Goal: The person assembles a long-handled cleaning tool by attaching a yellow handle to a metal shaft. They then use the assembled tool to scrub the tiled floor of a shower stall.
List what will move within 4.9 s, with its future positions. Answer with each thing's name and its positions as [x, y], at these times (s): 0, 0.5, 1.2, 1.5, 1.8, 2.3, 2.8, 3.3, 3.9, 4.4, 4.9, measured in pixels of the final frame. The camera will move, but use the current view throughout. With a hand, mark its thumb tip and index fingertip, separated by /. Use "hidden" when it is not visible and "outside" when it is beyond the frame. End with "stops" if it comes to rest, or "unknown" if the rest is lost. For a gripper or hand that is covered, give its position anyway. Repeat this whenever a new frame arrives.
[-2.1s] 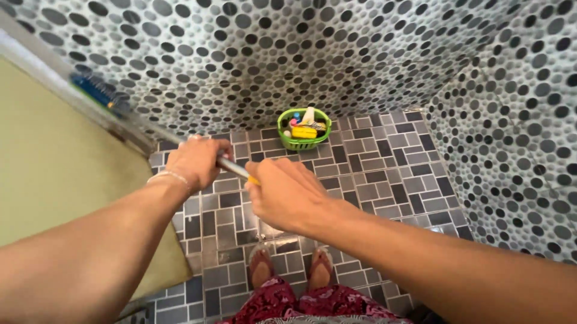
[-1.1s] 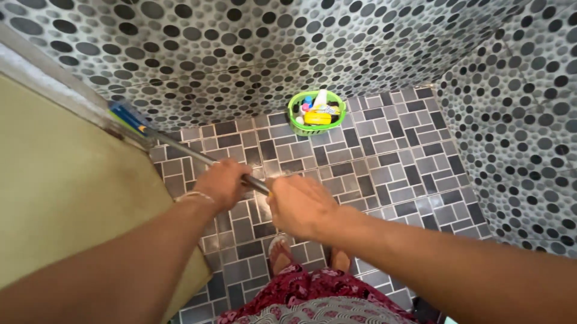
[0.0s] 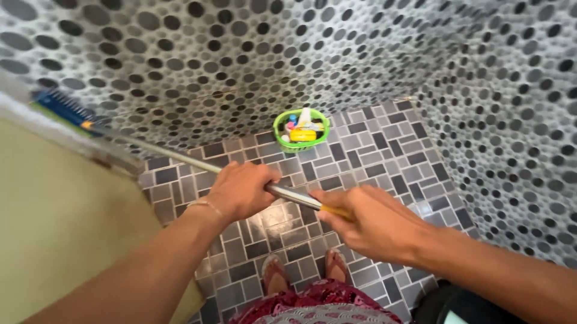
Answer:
long-handled blue scrub brush with yellow grip: [194, 162] [175, 171] [212, 201] [203, 178] [204, 137] [229, 95] [270, 86] [333, 55] [316, 66] [313, 25] [320, 9]
left hand: [278, 192]/[273, 192] [235, 196]/[230, 190] [248, 217]/[256, 211] [246, 198]/[250, 186] [256, 129]/[256, 112] [274, 72]/[281, 62] [310, 66]/[315, 56] [307, 57]/[315, 48] [335, 37]/[333, 13] outside outside
right hand: [323, 216]/[311, 192] [255, 207]/[255, 202] [254, 210]/[258, 225] [262, 212]/[266, 217] [303, 184]/[296, 178] [361, 107]/[352, 105] [386, 73]/[384, 69] outside/[398, 29] outside outside outside

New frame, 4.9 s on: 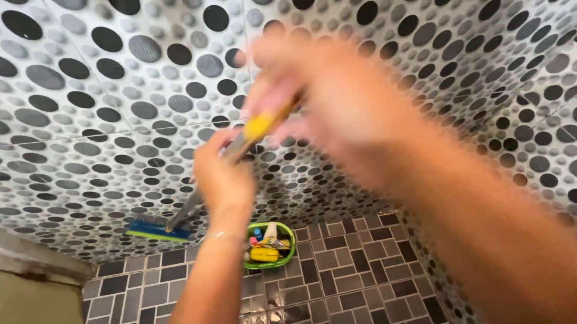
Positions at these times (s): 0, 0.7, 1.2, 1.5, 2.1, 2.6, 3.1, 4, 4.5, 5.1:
long-handled blue scrub brush with yellow grip: [195, 200] [180, 206] [207, 177] [185, 192] [138, 208] [145, 205] [130, 188] [133, 161] [78, 188] [89, 179]
left hand: [241, 156]/[238, 134] [223, 164]/[218, 148] [221, 172]/[222, 155] [221, 149]/[223, 129] [171, 186]/[177, 181] [170, 185]/[167, 183] [159, 177]/[148, 167] [153, 168]/[149, 161] [136, 175]/[132, 163] [140, 171]/[138, 158]
right hand: [272, 53]/[264, 93] [221, 97]/[212, 123] [204, 109]/[225, 148] [240, 17]/[255, 78] [94, 155]/[127, 201] [109, 148]/[126, 182] [95, 125]/[111, 157] [114, 81]/[135, 119] [112, 81]/[134, 122] [132, 83]/[158, 125]

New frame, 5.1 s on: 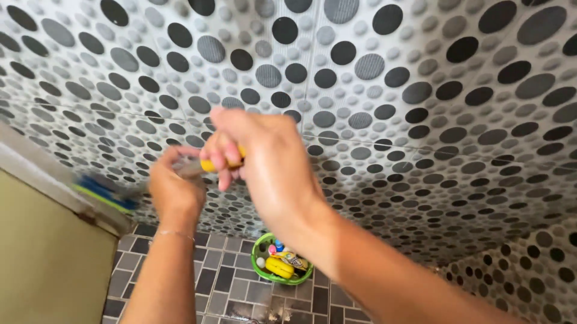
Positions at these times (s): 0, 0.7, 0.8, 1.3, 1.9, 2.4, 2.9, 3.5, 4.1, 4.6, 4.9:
long-handled blue scrub brush with yellow grip: [147, 187] [190, 200] [183, 192] [186, 205] [231, 198] [218, 184] [182, 213] [145, 203] [165, 207] [189, 215] [188, 204]
left hand: [195, 170]/[195, 156] [224, 167]/[229, 173] [223, 165]/[223, 174] [221, 181]/[221, 188] [251, 185]/[244, 185] [225, 179]/[226, 178] [221, 175]/[215, 173] [187, 180]/[187, 179] [205, 177]/[205, 181] [224, 190]/[226, 183] [222, 158]/[216, 148]
right hand: [214, 106]/[234, 158] [274, 50]/[281, 141] [283, 56]/[286, 147] [250, 128]/[255, 182] [252, 133]/[254, 190] [236, 108]/[246, 167] [225, 98]/[238, 153] [202, 108]/[211, 166] [226, 123]/[227, 184] [266, 123]/[268, 189] [305, 61]/[307, 126]

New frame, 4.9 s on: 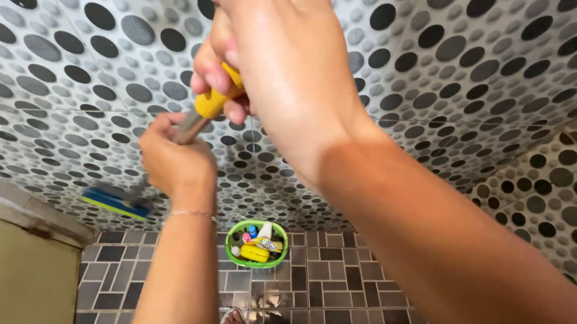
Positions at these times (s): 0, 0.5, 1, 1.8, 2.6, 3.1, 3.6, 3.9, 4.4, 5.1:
long-handled blue scrub brush with yellow grip: [145, 182] [154, 182] [133, 156] [159, 189] [125, 180] [141, 186] [150, 148] [135, 196] [151, 156] [78, 159]
left hand: [188, 136]/[180, 126] [198, 135]/[199, 117] [157, 153]/[153, 144] [195, 147]/[190, 139] [182, 151]/[184, 138] [188, 155]/[183, 139] [169, 151]/[162, 133] [178, 149]/[175, 132] [180, 155]/[170, 144] [153, 125]/[144, 115]
right hand: outside/[251, 75] [235, 19]/[238, 82] [110, 50]/[127, 133] [176, 29]/[187, 93] [197, 57]/[221, 127] [178, 42]/[199, 125] [130, 27]/[155, 123] [125, 14]/[144, 102] [110, 60]/[127, 127] outside/[155, 49]

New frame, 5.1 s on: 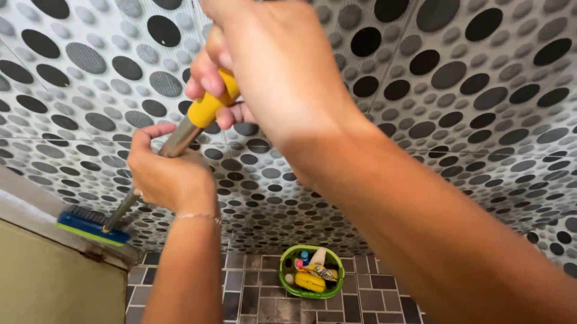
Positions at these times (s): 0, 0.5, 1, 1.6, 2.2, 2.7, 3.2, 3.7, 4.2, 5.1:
long-handled blue scrub brush with yellow grip: [132, 198] [145, 202] [144, 204] [178, 167] [140, 210] [168, 216] [143, 201] [182, 187] [146, 207] [138, 181]
left hand: [192, 152]/[183, 142] [197, 166]/[193, 154] [190, 179]/[186, 160] [183, 168]/[180, 150] [186, 174]/[183, 162] [211, 184]/[205, 170] [186, 167]/[182, 152] [192, 174]/[190, 173] [193, 167]/[191, 153] [186, 151]/[186, 132]
right hand: [221, 11]/[236, 83] [225, 49]/[231, 127] [202, 74]/[212, 160] [178, 39]/[197, 134] [194, 57]/[207, 137] [213, 67]/[219, 136] [203, 43]/[209, 114] [178, 92]/[189, 165] [210, 46]/[223, 133] [316, 2]/[296, 122]

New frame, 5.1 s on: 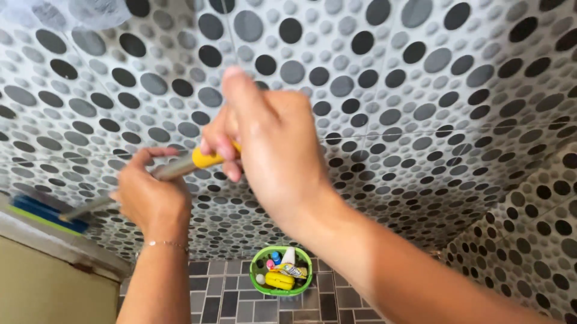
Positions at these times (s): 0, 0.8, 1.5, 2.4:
long-handled blue scrub brush with yellow grip: [108, 198] [196, 205] [267, 223] [207, 198]
left hand: [170, 172]/[170, 156] [230, 172]/[229, 162] [284, 183]/[288, 164] [219, 191]/[208, 184]
right hand: [225, 57]/[220, 148] [332, 56]/[319, 142] [439, 50]/[431, 101] [201, 106]/[224, 184]

